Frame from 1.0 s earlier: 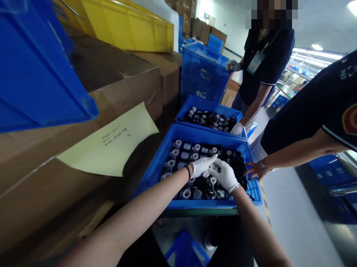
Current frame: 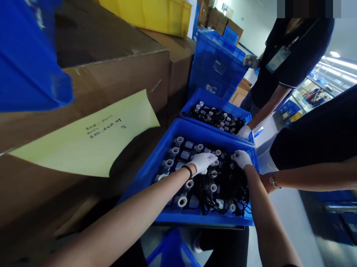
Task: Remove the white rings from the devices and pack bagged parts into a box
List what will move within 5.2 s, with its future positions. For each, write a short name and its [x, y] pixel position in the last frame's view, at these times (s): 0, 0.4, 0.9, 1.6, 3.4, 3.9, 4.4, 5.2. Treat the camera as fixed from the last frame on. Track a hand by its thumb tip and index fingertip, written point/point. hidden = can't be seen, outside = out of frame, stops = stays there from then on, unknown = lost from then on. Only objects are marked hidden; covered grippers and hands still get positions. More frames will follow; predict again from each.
left hand: [217, 157]/[217, 159] [217, 157]/[217, 158] [217, 156]/[217, 158] [217, 156]/[217, 158] [235, 176]/[231, 173] [236, 180]/[229, 175] [237, 179]/[230, 172] [234, 179]/[228, 175]
right hand: [235, 154]/[235, 152] [233, 156]/[232, 153] [234, 160]/[236, 154] [238, 159]/[237, 152] [241, 157]/[240, 159] unknown

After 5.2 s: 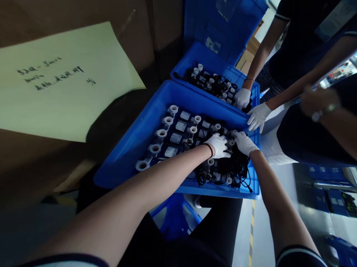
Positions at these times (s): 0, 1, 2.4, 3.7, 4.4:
left hand: [231, 155]/[225, 151] [237, 161]/[236, 148] [237, 160]/[236, 151] [238, 165]/[237, 152] [238, 165]/[238, 152]
right hand: [237, 140]/[234, 133] [235, 141]/[233, 135] [233, 144]/[230, 139] [236, 145]/[237, 144] [238, 145]/[236, 142]

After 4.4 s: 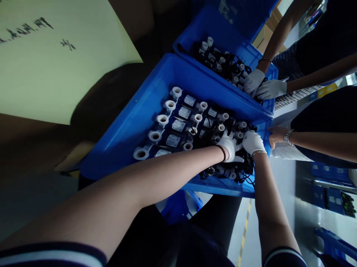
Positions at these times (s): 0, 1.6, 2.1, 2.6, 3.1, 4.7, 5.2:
right hand: [245, 139]/[243, 136] [211, 126]/[205, 118] unknown

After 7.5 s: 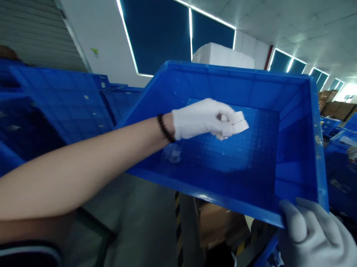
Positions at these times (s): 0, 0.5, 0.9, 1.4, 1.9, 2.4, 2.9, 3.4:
blue plastic bin: [229, 141] [214, 137] [309, 164] stops
bunch of white plastic rings: [234, 125] [244, 153] outside outside outside outside outside outside
left hand: [236, 134]/[235, 132] [245, 167]/[226, 158] unknown
right hand: [291, 218]/[281, 206] [268, 165]/[282, 166] outside/[311, 242] outside outside outside outside outside

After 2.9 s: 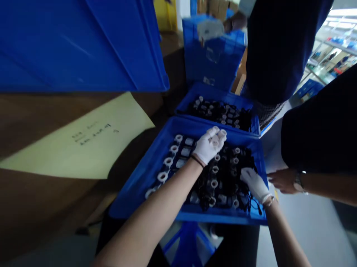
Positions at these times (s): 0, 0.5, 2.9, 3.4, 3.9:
bunch of white plastic rings: [218, 136] [218, 137] hidden [251, 110] hidden
right hand: [241, 171]/[239, 173] [236, 171]/[236, 168] [247, 156]/[248, 156] [269, 154]/[269, 153] [268, 152]/[268, 153]

